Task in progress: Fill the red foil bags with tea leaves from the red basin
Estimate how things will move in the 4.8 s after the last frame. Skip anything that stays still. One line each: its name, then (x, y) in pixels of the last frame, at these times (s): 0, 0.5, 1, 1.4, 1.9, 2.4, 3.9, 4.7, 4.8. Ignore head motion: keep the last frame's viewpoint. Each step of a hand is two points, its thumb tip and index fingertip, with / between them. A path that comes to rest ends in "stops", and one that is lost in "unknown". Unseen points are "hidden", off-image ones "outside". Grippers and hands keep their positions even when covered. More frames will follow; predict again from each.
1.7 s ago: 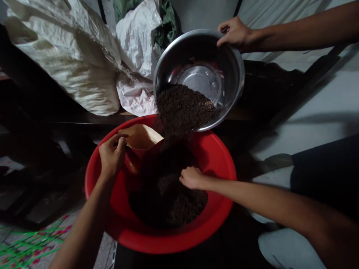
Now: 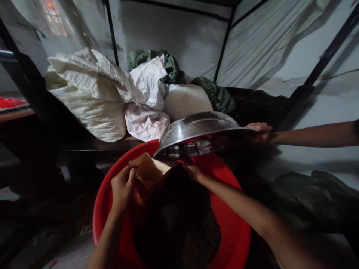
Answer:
red foil bag: (148, 178) (149, 179) (149, 176) (151, 179) (155, 177) (157, 174) stops
left hand: (135, 168)/(139, 167) (132, 171)/(137, 170) (133, 171)/(138, 171) (135, 173)/(139, 172) (148, 175)/(149, 170) (155, 178)/(153, 169) (152, 178)/(149, 172) stops

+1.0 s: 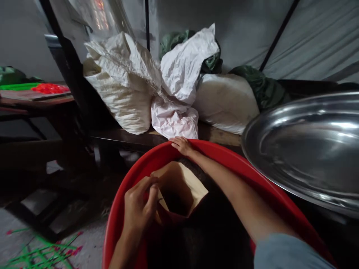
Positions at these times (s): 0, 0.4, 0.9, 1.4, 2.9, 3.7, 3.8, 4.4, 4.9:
red foil bag: (177, 196) (179, 197) (186, 200) (190, 196) (189, 196) (188, 199) (190, 197) (189, 201) (186, 203)
left hand: (157, 184)/(163, 184) (159, 186)/(164, 183) (178, 197)/(177, 185) (187, 204)/(183, 186) (182, 202)/(178, 189) (178, 204)/(180, 189) (180, 206)/(182, 190) (180, 205)/(178, 196) (176, 203)/(178, 197)
right hand: (175, 142)/(172, 141) (193, 196)/(188, 182) (215, 193)/(212, 188) (198, 149)/(194, 150) (211, 138)/(200, 144) (218, 191)/(217, 184) (222, 168)/(218, 162) (208, 159)/(206, 159) (209, 220)/(207, 212)

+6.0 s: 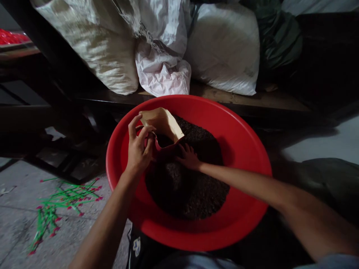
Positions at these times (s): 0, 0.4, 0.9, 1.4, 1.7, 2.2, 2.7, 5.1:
right hand: (174, 159)/(178, 146) (188, 167)/(185, 157) (174, 91)/(171, 91) (186, 163)/(189, 155) (196, 175)/(189, 171) (176, 81)/(170, 85) (183, 138)/(185, 140) (165, 96)/(164, 101)

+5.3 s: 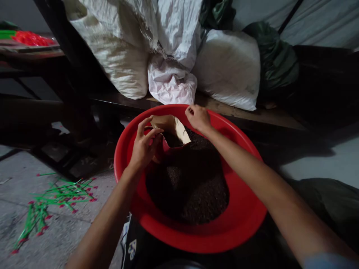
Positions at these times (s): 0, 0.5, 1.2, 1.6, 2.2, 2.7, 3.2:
left hand: (159, 134)/(162, 132) (159, 135)/(163, 133) (160, 135)/(163, 133) (159, 135)/(163, 132) (159, 136)/(163, 133) (159, 136)/(162, 133) (146, 132)/(150, 131)
right hand: (184, 112)/(183, 114) (189, 151)/(191, 148) (176, 119)/(173, 113) unknown

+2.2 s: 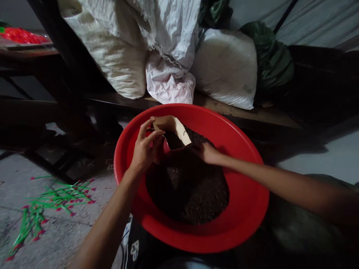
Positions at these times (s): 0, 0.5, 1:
left hand: (161, 136)/(165, 134) (160, 136)/(163, 133) (148, 132)/(152, 132)

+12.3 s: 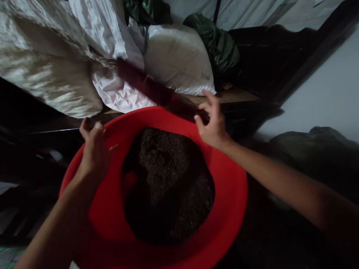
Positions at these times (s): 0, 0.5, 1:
red foil bag: (157, 91) (151, 135) (114, 128)
left hand: (102, 125)/(92, 117) (130, 131)/(126, 134) (85, 132)/(76, 110)
right hand: (198, 117)/(192, 99) (173, 146)/(172, 128) (174, 144)/(172, 138)

